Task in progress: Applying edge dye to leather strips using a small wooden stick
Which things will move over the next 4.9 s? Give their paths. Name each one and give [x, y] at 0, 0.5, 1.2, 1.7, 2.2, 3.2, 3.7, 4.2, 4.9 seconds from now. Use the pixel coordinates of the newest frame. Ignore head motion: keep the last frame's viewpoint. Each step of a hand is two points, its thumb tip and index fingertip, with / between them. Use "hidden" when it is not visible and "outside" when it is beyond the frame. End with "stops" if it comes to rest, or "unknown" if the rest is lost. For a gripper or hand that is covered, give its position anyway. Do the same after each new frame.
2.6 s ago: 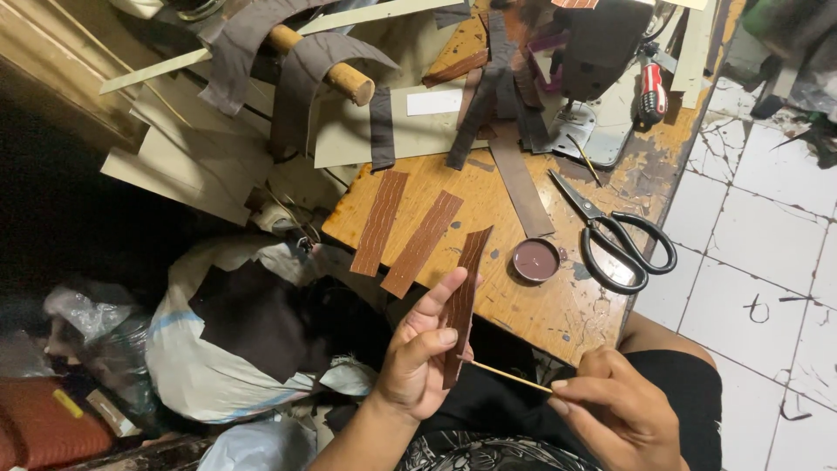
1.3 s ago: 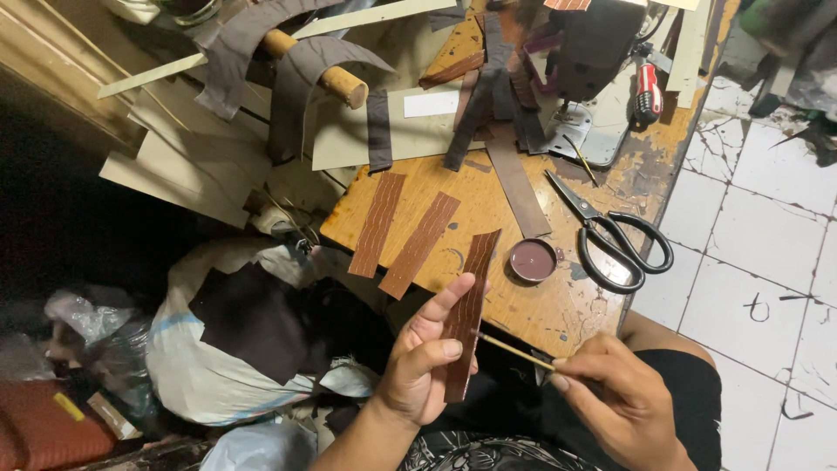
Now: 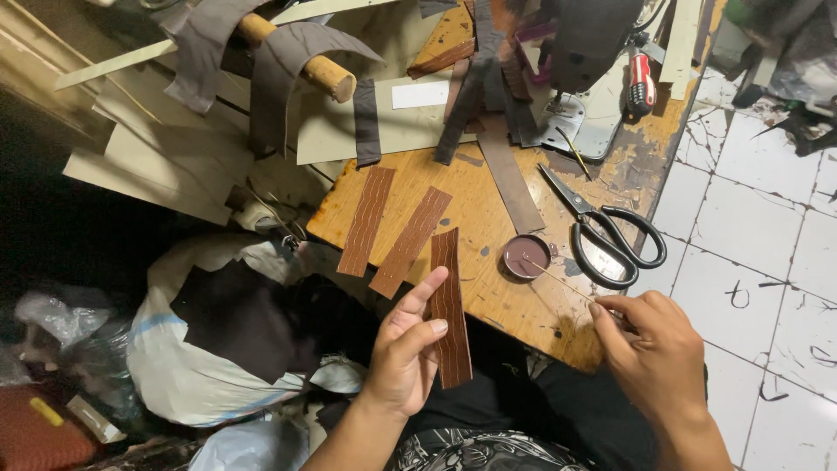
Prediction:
brown stitched leather strip: [449, 309] [453, 314] [455, 322] [456, 327] [464, 330] [459, 351] [452, 360] [452, 369] [469, 359]
thin wooden dye stick: [562, 283] [525, 336] [508, 368] [528, 318] [562, 279] [522, 337] [514, 351] [515, 348] [564, 281]
left hand: [443, 325]/[444, 274] [448, 340]/[455, 277] [449, 347]/[458, 280] [451, 352]/[461, 281] [459, 331]/[458, 288] [453, 346]/[464, 288] [450, 354]/[464, 291] [452, 359]/[469, 292] [462, 339]/[466, 292]
right hand: [595, 308]/[596, 303] [573, 364]/[576, 351] [551, 394]/[548, 375] [571, 348]/[569, 340] [592, 307]/[593, 300] [566, 364]/[567, 351] [555, 375]/[556, 362] [555, 374]/[556, 365] [596, 307]/[599, 299]

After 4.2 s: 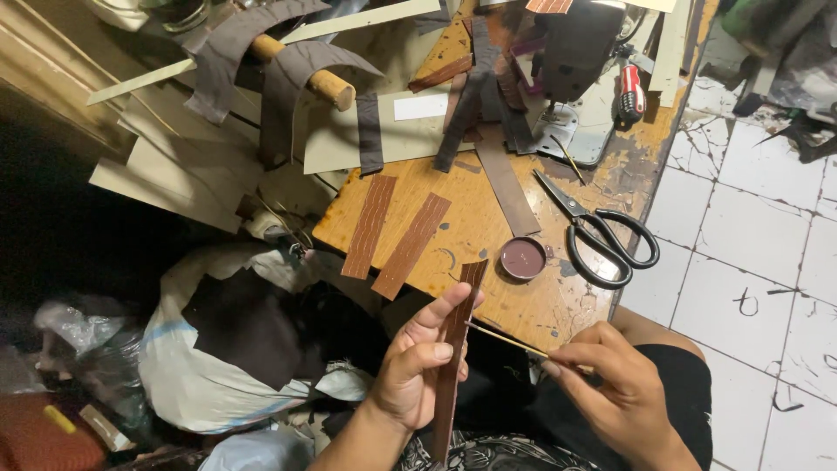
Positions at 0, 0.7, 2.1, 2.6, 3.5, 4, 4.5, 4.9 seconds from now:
brown stitched leather strip: [450, 362] [468, 355] [451, 371] [450, 374] [447, 377] stops
thin wooden dye stick: [511, 341] [561, 281] [521, 327] [523, 311] [528, 312] [533, 304] [507, 347] [513, 353]
left hand: [450, 351]/[466, 289] [461, 335]/[465, 291] [449, 350]/[465, 294] [447, 357]/[467, 295] [449, 360]/[472, 298] [450, 362]/[473, 300] [447, 359]/[468, 296] [445, 358]/[465, 297]
right hand: [549, 366]/[550, 357] [592, 305]/[595, 297] [559, 357]/[561, 342] [562, 348]/[565, 335] [564, 343]/[562, 339] [567, 340]/[566, 332] [548, 372]/[548, 356] [556, 377]/[558, 364]

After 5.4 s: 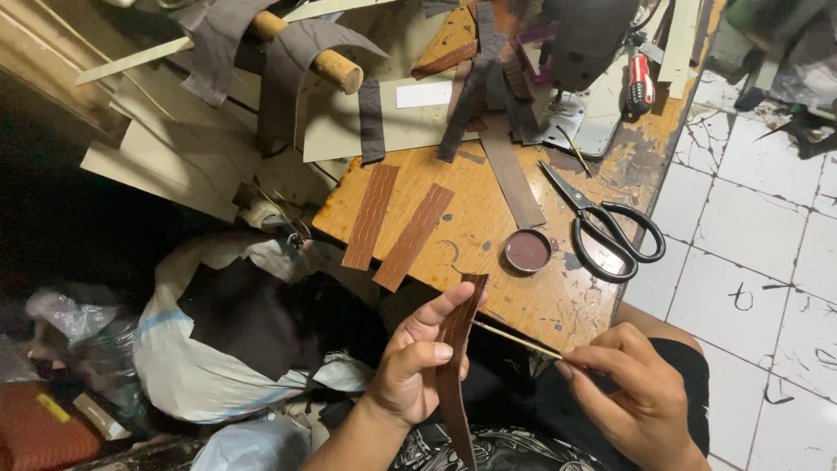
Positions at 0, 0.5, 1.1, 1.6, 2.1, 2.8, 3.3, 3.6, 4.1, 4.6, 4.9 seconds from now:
brown stitched leather strip: [450, 370] [443, 362] [433, 339] [428, 323] [439, 308] [448, 308] [454, 315] stops
thin wooden dye stick: [521, 340] [500, 384] [518, 400] [570, 282] [557, 271] [567, 284] [569, 284] [529, 336] [521, 334] stops
left hand: [448, 352]/[470, 289] [440, 338]/[458, 278] [426, 314]/[434, 259] [425, 296]/[416, 278] [429, 306]/[435, 293] [445, 310]/[441, 301] [460, 319]/[449, 315] [466, 318]/[457, 318] [467, 319]/[456, 319] stops
right hand: [563, 367]/[567, 355] [547, 398]/[544, 382] [564, 407]/[559, 392] [602, 313]/[604, 305] [586, 296]/[589, 294] [605, 314]/[605, 310] [609, 323]/[609, 319] [571, 367]/[581, 355] [557, 369]/[569, 354] [552, 369]/[561, 355] [556, 364]/[564, 350]

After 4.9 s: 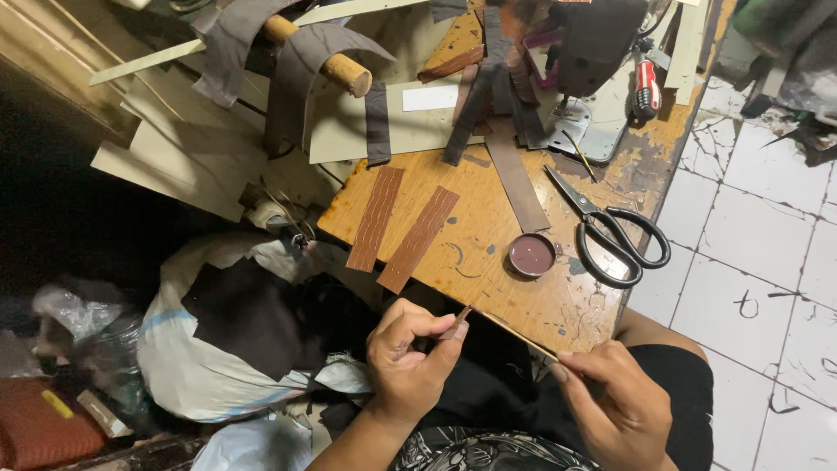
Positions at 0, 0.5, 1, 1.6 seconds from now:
brown stitched leather strip: [458, 321] [460, 316] [462, 316] [440, 303]
thin wooden dye stick: [518, 335] [503, 359] [501, 358] [554, 309]
left hand: [463, 325]/[450, 326] [460, 323]/[450, 324] [463, 323]/[453, 323] [441, 304]/[435, 303]
right hand: [556, 370]/[564, 356] [538, 389]/[546, 370] [537, 387]/[544, 373] [584, 346]/[588, 338]

